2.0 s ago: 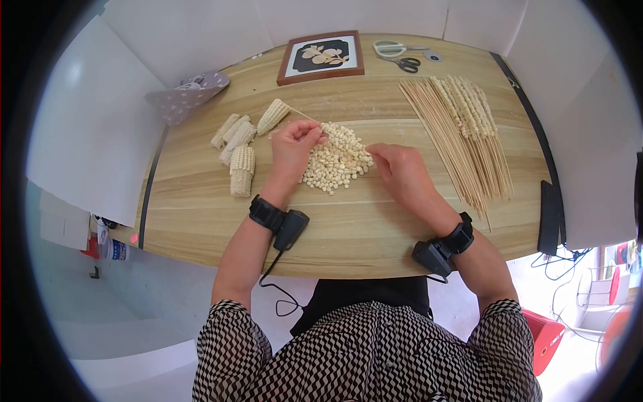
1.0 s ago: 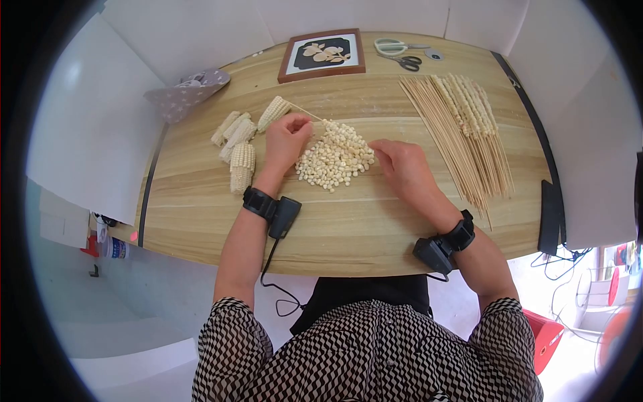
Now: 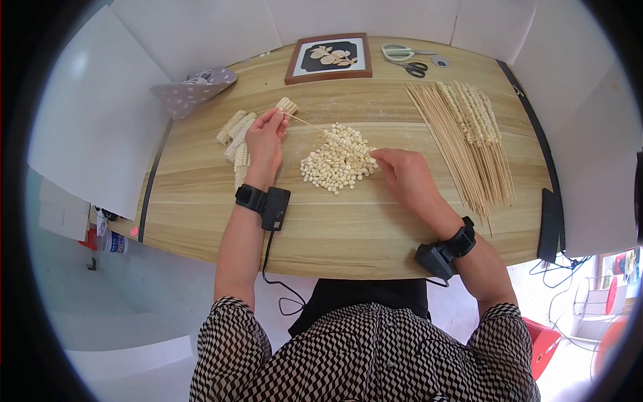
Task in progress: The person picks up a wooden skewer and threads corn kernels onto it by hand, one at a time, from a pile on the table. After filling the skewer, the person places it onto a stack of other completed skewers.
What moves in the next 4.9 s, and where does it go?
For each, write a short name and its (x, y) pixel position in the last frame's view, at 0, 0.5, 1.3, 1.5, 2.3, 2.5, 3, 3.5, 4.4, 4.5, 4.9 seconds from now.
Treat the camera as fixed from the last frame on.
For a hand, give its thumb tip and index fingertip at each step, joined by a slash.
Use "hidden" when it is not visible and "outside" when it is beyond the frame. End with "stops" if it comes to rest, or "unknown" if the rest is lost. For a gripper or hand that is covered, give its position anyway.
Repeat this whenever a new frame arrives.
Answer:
wooden skewer with corn kernels: (333, 136) (333, 136) (340, 128) (340, 126) (341, 125) (341, 125) (348, 116) (358, 112) (368, 114) stops
pile of corn kernels: (338, 162) (338, 162) (338, 162) (338, 162) (338, 162) (338, 162) (338, 162) (353, 161) (353, 157) (351, 156) (345, 159)
corn kernel: (282, 112) (287, 111) (326, 121) hidden hidden hidden hidden hidden hidden hidden hidden
left hand: (278, 113)/(278, 108) (288, 113)/(286, 111) (320, 123)/(322, 121) (321, 131)/(321, 129) (320, 136)/(319, 134) (321, 135)/(322, 130) (327, 138)/(337, 128) (350, 155)/(354, 134) (341, 175)/(332, 137) (341, 178)/(325, 140) (338, 135)/(328, 112)

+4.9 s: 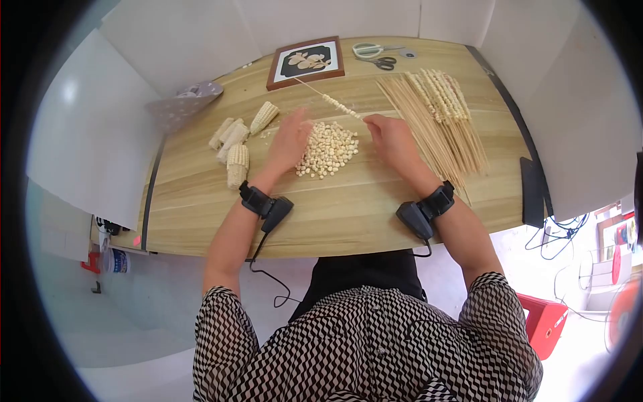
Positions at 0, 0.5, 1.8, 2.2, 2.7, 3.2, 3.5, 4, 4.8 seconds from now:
wooden skewer with corn kernels: (334, 102) (329, 103) (300, 125) (299, 127) (298, 127) (300, 127) (303, 127) (312, 123) (316, 116)
corn kernel: hidden (283, 120) (254, 112) (256, 112) (255, 114) (258, 115) (264, 115) (299, 119) hidden
left hand: (314, 128)/(303, 110) (275, 124)/(280, 115) (256, 115)/(255, 111) (258, 117)/(256, 112) (256, 117)/(255, 113) (258, 118)/(256, 114) (264, 118)/(264, 114) (296, 123)/(298, 117) (292, 137)/(292, 133)
right hand: (370, 124)/(367, 120) (368, 126)/(365, 122) (352, 142)/(345, 136) (351, 144)/(344, 139) (351, 145)/(345, 139) (351, 146)/(344, 140) (352, 144)/(345, 138) (354, 141)/(348, 135) (360, 137)/(355, 131)

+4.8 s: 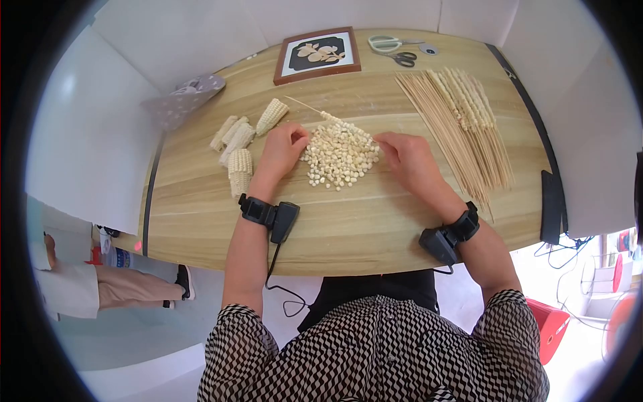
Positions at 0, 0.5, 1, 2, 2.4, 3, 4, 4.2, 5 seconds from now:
wooden skewer with corn kernels: (335, 121) (324, 128) (318, 130) (317, 133) (317, 133) (319, 132) (329, 118) stops
corn kernel: (308, 138) (275, 111) (267, 114) (270, 116) (271, 116) (271, 115) hidden hidden hidden
left hand: (306, 140)/(305, 136) (271, 116)/(275, 111) (261, 116)/(267, 109) (265, 116)/(273, 112) (265, 117)/(273, 111) (266, 117)/(273, 113) (311, 134)/(311, 127) stops
right hand: (384, 146)/(378, 139) (379, 150)/(372, 142) (379, 154)/(369, 146) (375, 156)/(368, 148) (375, 156)/(368, 149) (378, 156)/(370, 148) (381, 145)/(376, 138) stops

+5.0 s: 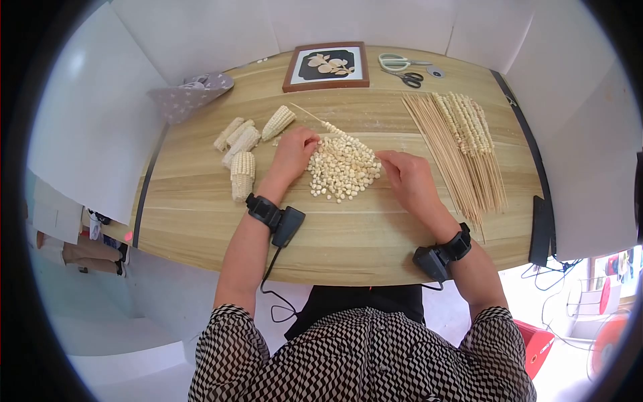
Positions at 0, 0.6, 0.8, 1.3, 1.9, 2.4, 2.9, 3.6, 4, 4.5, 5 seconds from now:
wooden skewer with corn kernels: (337, 131) (334, 133) (331, 140) (327, 144) (329, 143) (335, 135) (332, 138) (329, 142) (327, 144) stops
corn kernel: (318, 141) (302, 123) (287, 119) (280, 121) (285, 121) (307, 121) hidden hidden hidden hidden hidden
corn kernel: hidden hidden hidden hidden hidden hidden (311, 156) (282, 122) stops
left hand: (317, 144)/(316, 140) (303, 131)/(302, 126) (289, 124)/(289, 120) (280, 123)/(278, 119) (285, 125)/(285, 121) (305, 128)/(306, 122) (307, 158)/(308, 152) (285, 128)/(284, 124) (277, 126)/(276, 122) stops

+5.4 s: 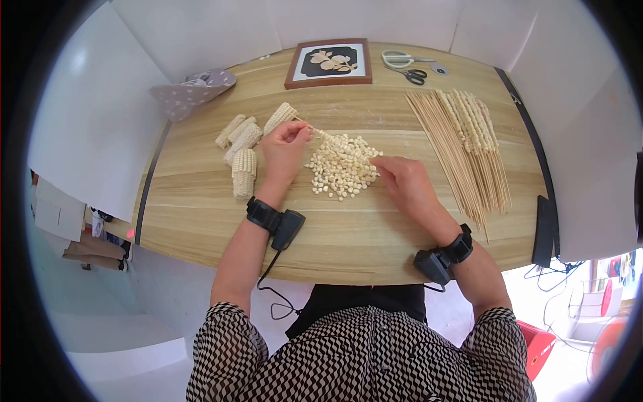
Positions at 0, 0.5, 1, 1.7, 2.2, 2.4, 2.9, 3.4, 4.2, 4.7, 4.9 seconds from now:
corn kernel: hidden hidden (318, 152) (299, 128) (279, 121) (279, 121) (281, 120) (301, 123) hidden hidden hidden
corn kernel: hidden hidden hidden hidden hidden hidden hidden hidden (321, 146) (296, 125) (285, 119)
left hand: (304, 129)/(306, 125) (299, 130)/(299, 125) (314, 158)/(313, 153) (298, 135)/(301, 132) (279, 125)/(280, 120) (279, 125)/(278, 121) (280, 124)/(278, 121) (296, 128)/(297, 124) (318, 149)/(318, 142) (297, 129)/(298, 125) (287, 125)/(286, 120)

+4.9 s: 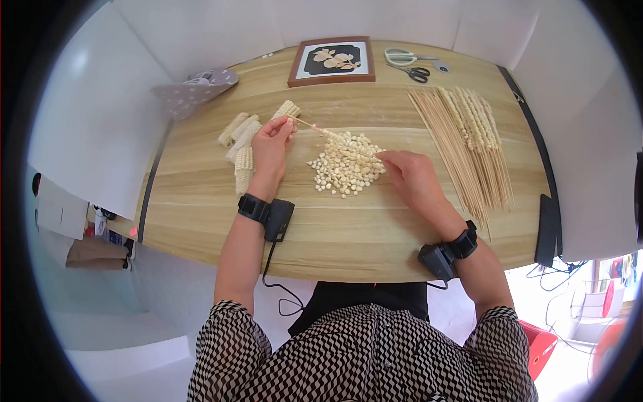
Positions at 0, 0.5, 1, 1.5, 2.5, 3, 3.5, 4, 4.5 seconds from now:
corn kernel: (288, 117) (282, 118) (282, 118) (310, 121) hidden hidden hidden hidden hidden
corn kernel: hidden hidden hidden hidden (324, 150) (312, 133) (281, 117) stops
left hand: (290, 122)/(289, 117) (283, 122)/(280, 117) (284, 121)/(281, 119) (308, 126)/(309, 121) (322, 156)/(320, 152) (313, 139)/(314, 134) (282, 122)/(281, 117) stops

